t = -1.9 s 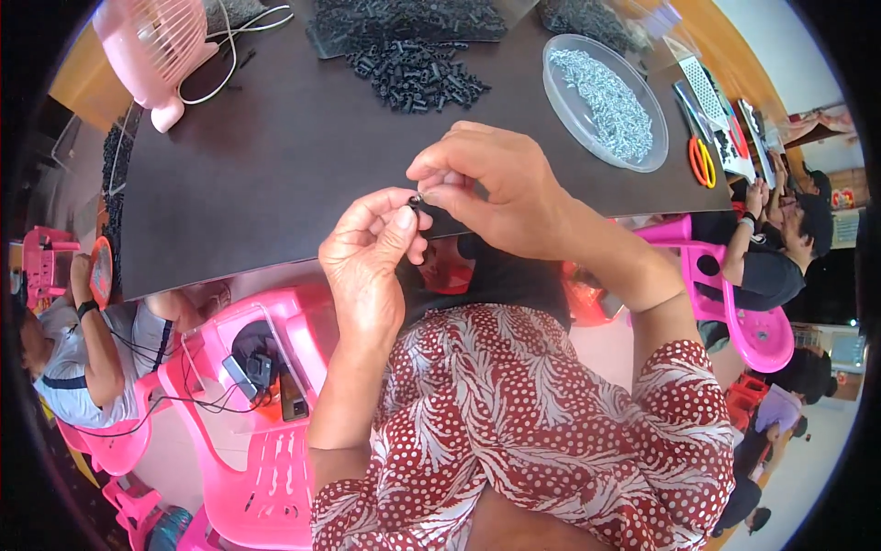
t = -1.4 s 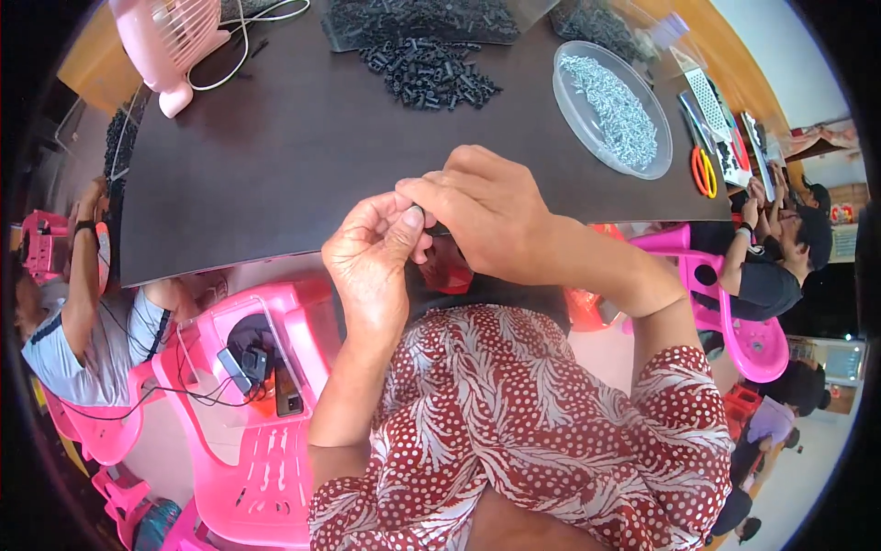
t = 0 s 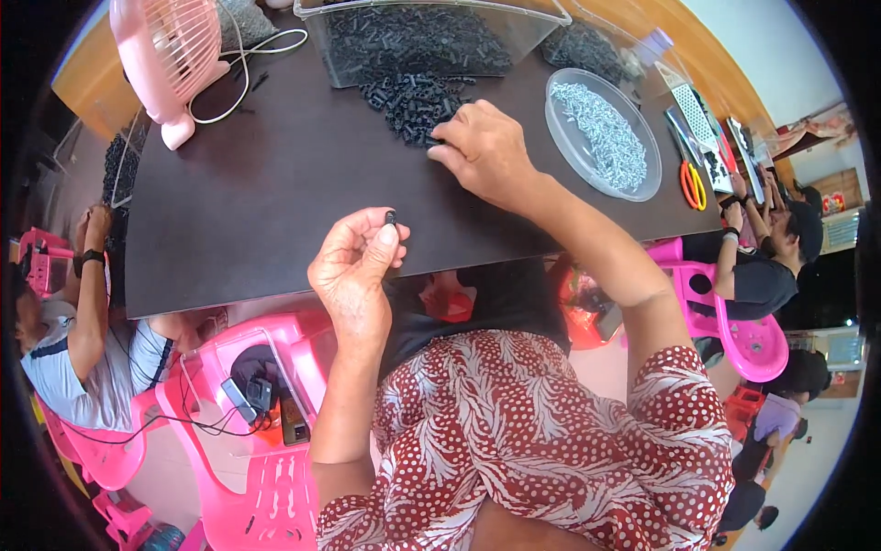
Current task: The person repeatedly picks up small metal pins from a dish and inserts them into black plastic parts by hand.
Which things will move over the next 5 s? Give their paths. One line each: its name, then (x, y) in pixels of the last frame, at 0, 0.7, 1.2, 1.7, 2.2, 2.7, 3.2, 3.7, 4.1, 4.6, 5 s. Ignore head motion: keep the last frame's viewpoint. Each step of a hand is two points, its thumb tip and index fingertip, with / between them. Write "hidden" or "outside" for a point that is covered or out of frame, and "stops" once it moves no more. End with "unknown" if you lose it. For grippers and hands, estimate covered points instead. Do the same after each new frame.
black plastic barrel part: (391, 219) (390, 220) (391, 220) (391, 221) (391, 221) (392, 222) (394, 223) (397, 223) (409, 233) (417, 238) (426, 243)
black plastic plunger part: hidden hidden hidden hidden hidden hidden hidden (427, 211) (421, 217) (422, 229) (429, 235)
right hand: (439, 151)/(441, 137) (431, 152)/(429, 143) (461, 148)/(459, 140) (437, 155)/(434, 143) (421, 159)/(437, 148) (426, 156)/(428, 143) (435, 155)/(444, 150) (440, 210)/(430, 198) (435, 216)/(425, 204) (435, 224)/(427, 213) (444, 228)/(438, 221)

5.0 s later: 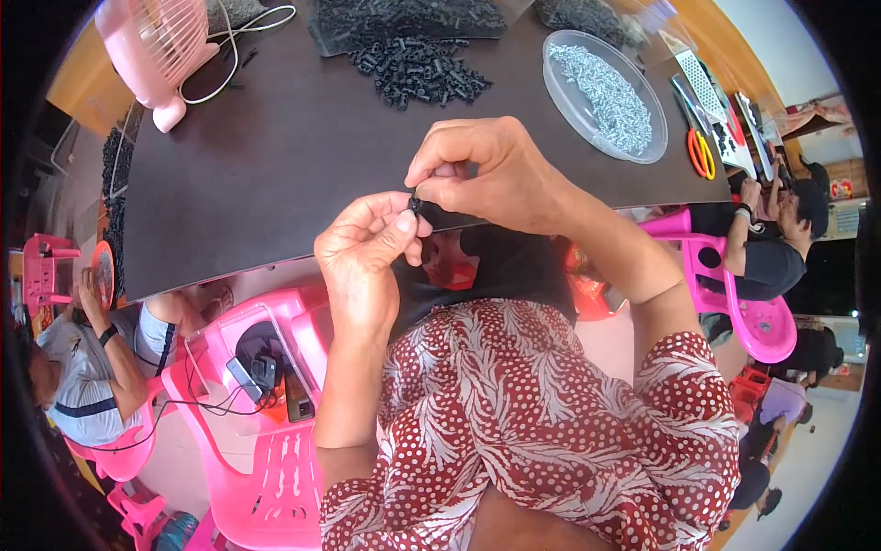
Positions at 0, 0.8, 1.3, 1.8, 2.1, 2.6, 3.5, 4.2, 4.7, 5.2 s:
black plastic barrel part: (414, 207) (415, 211) (421, 218) (427, 228) (427, 225) (429, 231) (445, 215) hidden hidden hidden
black plastic plunger part: (416, 197) (412, 197) (417, 203) (422, 208) (425, 210) (428, 218) (444, 206) hidden hidden hidden
left hand: (408, 211)/(405, 198) (404, 203)/(408, 198) (409, 213)/(414, 203) (419, 227)/(419, 214) (404, 220)/(420, 214) (411, 223)/(432, 227) (424, 209)/(437, 204) (352, 148)/(349, 133) (394, 127)/(397, 107) (374, 137)/(371, 122)
right hand: (431, 188)/(424, 181) (427, 215)/(415, 180) (427, 230)/(420, 191) (424, 239)/(416, 203) (430, 235)/(418, 195) (428, 240)/(420, 205) (441, 224)/(438, 189) outside outside (501, 73)/(494, 58)

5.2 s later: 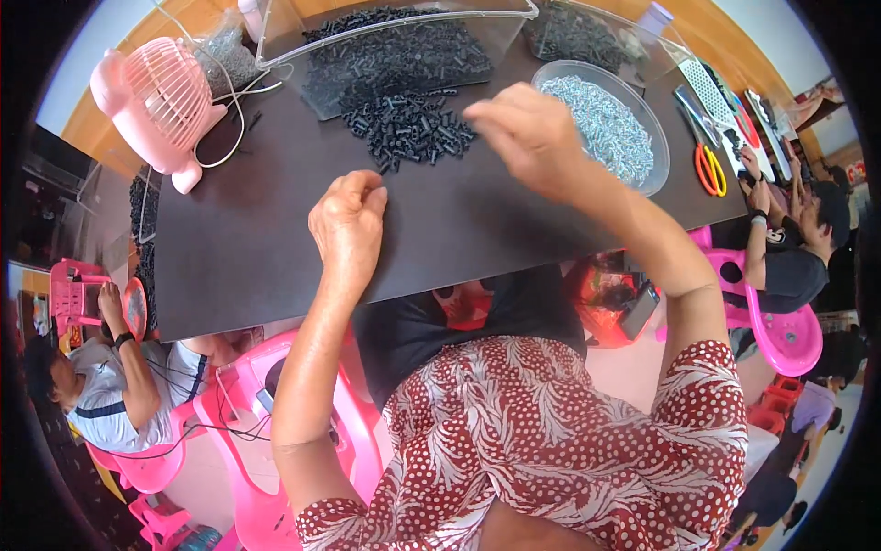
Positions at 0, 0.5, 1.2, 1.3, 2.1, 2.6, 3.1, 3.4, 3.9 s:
black plastic barrel part: hidden hidden (390, 227) (391, 232) (388, 247) (395, 251) (407, 246) stops
left hand: (376, 194)/(372, 181) (365, 201)/(360, 187) (386, 229)/(385, 216) (385, 231)/(383, 221) (390, 256)/(381, 238) (394, 256)/(389, 244) (407, 250)/(403, 241) stops
right hand: (485, 124)/(475, 113) (409, 175)/(409, 170) (402, 230)/(392, 216) (402, 237)/(386, 223) (402, 245)/(395, 236) (533, 168)/(533, 162) (573, 115)/(567, 110) (568, 118)/(562, 114) (567, 121)/(563, 117)

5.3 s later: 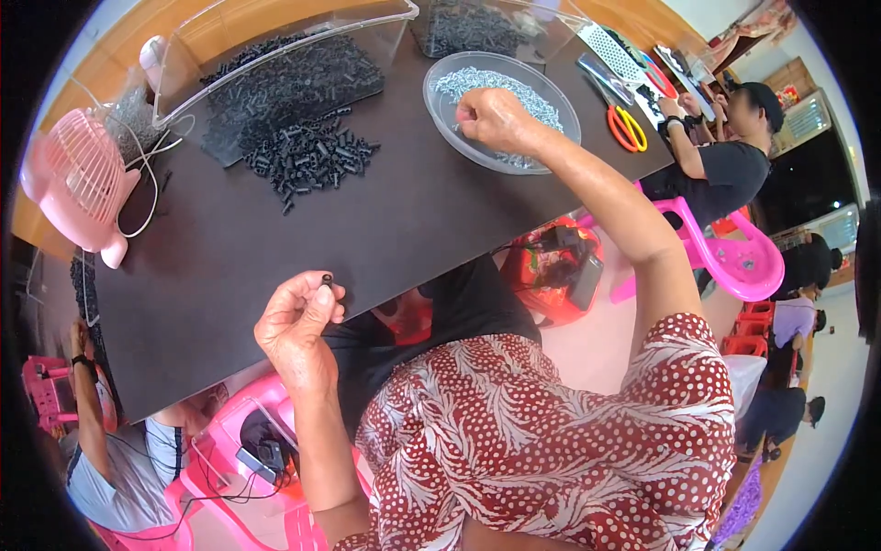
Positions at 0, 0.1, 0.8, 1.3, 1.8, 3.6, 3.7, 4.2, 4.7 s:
black plastic barrel part: (328, 281) (329, 280) (330, 281) (332, 274) (333, 280) (311, 279) (309, 277) (306, 279) (316, 280)
small metal spring pin: (458, 127) (462, 122) (459, 130) (410, 179) (328, 275) hidden hidden hidden hidden
black plastic plunger part: (288, 208) (288, 208) (288, 208) (288, 208) (288, 208) hidden hidden (306, 251) (306, 275)
left hand: (326, 285)/(321, 277) (328, 284)/(323, 276) (324, 283)/(320, 273) (330, 281)/(325, 269) (330, 285)/(324, 271) (308, 286)/(302, 273) (308, 287)/(303, 272) (307, 286)/(303, 273) (314, 287)/(307, 272)
right hand: (467, 123)/(466, 120) (468, 120)/(469, 117) (471, 128)/(467, 122) (430, 156)/(427, 149) (337, 264)/(321, 256) (312, 199)/(295, 199) (314, 200)/(300, 199) (323, 242)/(314, 232) (320, 263)/(310, 258)

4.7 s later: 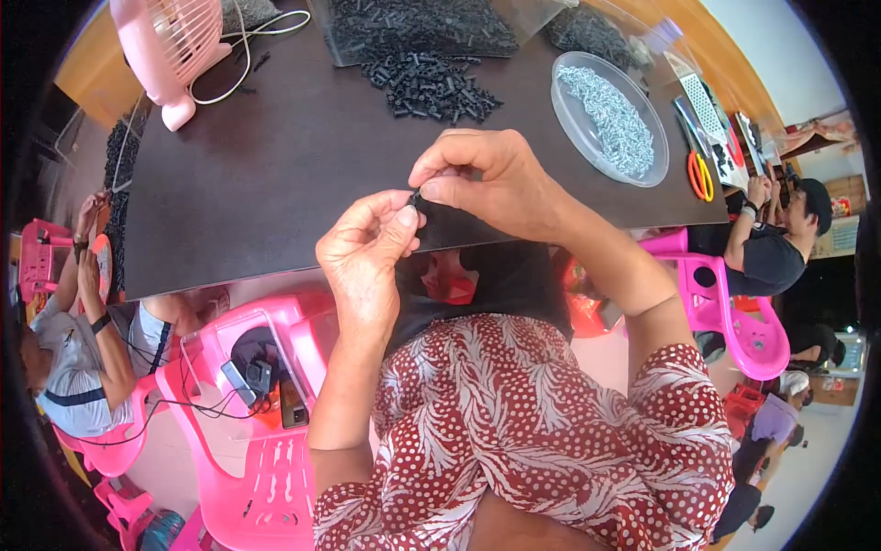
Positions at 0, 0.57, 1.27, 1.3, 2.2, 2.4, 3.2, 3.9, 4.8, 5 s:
black plastic barrel part: (413, 204) (422, 212) (421, 214) (420, 215) (430, 225) (426, 227) (431, 234) (444, 240) outside hidden
black plastic plunger part: (417, 193) (424, 203) (421, 201) (420, 201) (427, 207) (424, 210) (431, 221) (445, 230) hidden hidden
left hand: (409, 210)/(405, 193) (421, 218)/(416, 203) (411, 208)/(414, 204) (410, 209)/(413, 205) (415, 212)/(423, 206) (413, 217)/(419, 207) (414, 226)/(426, 226) (429, 230)/(440, 232) (364, 170)/(367, 154) (361, 148)/(363, 129)
right hand: (429, 187)/(421, 179) (434, 195)/(430, 188) (432, 232)/(422, 191) (430, 238)/(425, 192) (434, 239)/(432, 197) (433, 236)/(424, 193) (439, 234)/(431, 202) (443, 241)/(444, 220) outside outside

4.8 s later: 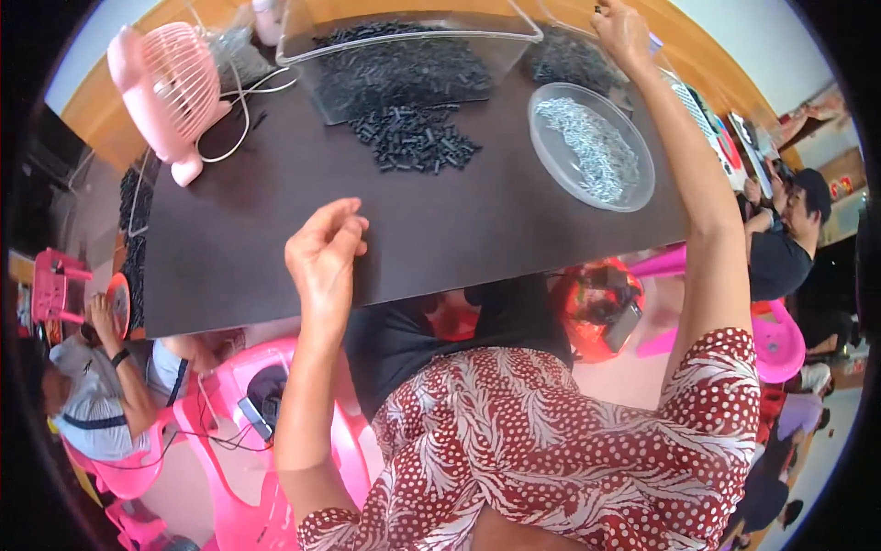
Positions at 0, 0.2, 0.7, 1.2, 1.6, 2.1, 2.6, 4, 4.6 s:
small metal spring pin: hidden hidden hidden hidden hidden hidden hidden (499, 184) (418, 217)
left hand: (354, 220)/(357, 205) (351, 199)/(353, 182) (366, 179)/(370, 167) (379, 189)/(376, 175) (378, 197)/(383, 178) (376, 216)/(376, 199) (375, 211)/(373, 198) (397, 129)/(393, 125) (394, 233)/(394, 220)
right hand: (598, 13)/(600, 5) (588, 14)/(600, 5) (537, 104)/(536, 91) (533, 144)/(534, 134) (577, 147)/(573, 140) (532, 143)/(531, 138) (551, 138)/(555, 133) (509, 188)/(505, 179) (434, 216)/(425, 195)

